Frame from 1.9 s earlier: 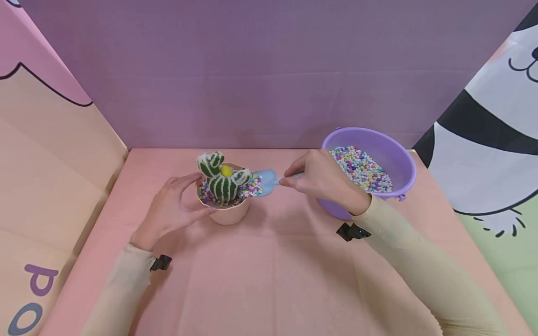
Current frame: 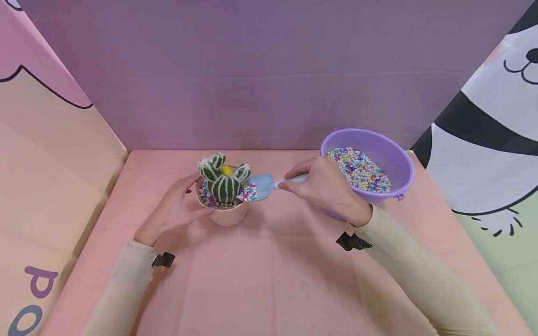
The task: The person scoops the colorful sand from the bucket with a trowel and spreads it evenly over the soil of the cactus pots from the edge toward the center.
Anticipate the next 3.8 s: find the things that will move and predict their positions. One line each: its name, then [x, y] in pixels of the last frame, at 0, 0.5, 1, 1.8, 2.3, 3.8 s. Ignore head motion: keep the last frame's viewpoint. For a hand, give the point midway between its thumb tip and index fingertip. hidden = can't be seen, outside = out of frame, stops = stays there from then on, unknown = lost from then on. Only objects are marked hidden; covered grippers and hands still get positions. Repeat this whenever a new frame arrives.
light blue plastic trowel: [271, 186] [274, 185] [274, 187] [278, 193] [282, 194] [326, 171]
left hand: [224, 189] [223, 190] [224, 189] [227, 194] [211, 177] [245, 173]
right hand: [292, 183] [294, 182] [296, 183] [301, 190] [301, 196] [347, 175]

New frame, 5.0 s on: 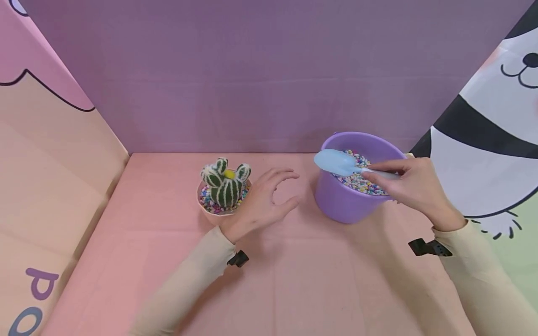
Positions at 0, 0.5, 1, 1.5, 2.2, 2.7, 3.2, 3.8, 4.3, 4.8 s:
light blue plastic trowel: [354, 168] [376, 167] [389, 170] [381, 163] [369, 173] [371, 171] [378, 170] [380, 170] [376, 174] [368, 174]
left hand: [308, 186] [325, 177] [339, 171] [340, 172] [340, 172] [340, 172] [341, 172] [341, 172] [336, 172] [325, 176]
right hand: [373, 174] [392, 171] [401, 172] [393, 168] [382, 176] [387, 174] [398, 173] [401, 175] [396, 176] [388, 177]

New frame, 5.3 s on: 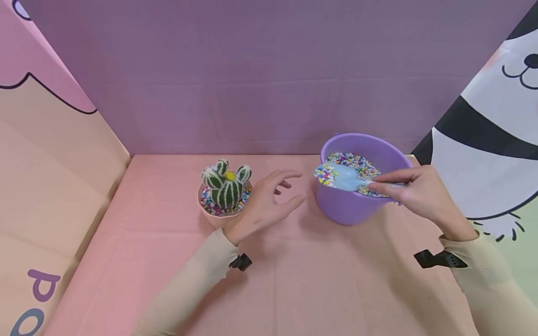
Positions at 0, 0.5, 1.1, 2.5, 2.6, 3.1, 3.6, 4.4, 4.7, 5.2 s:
light blue plastic trowel: [358, 181] [348, 182] [333, 186] [302, 196] [300, 195] [285, 198] [278, 196] stops
left hand: [312, 185] [304, 188] [289, 196] [241, 206] [238, 206] [215, 199] [218, 196] [220, 206] stops
right hand: [376, 184] [368, 184] [353, 188] [322, 197] [320, 197] [305, 198] [296, 195] [293, 193] stops

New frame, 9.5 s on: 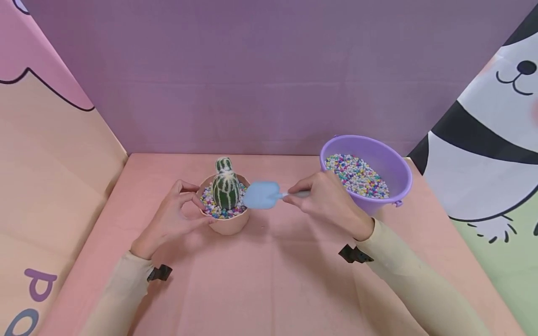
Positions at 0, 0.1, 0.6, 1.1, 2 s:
light blue plastic trowel: [277, 195] [277, 197] [280, 194] [289, 187] [324, 172]
left hand: [220, 215] [221, 215] [221, 208] [220, 188] [270, 179]
right hand: [294, 196] [294, 197] [298, 195] [310, 189] [344, 176]

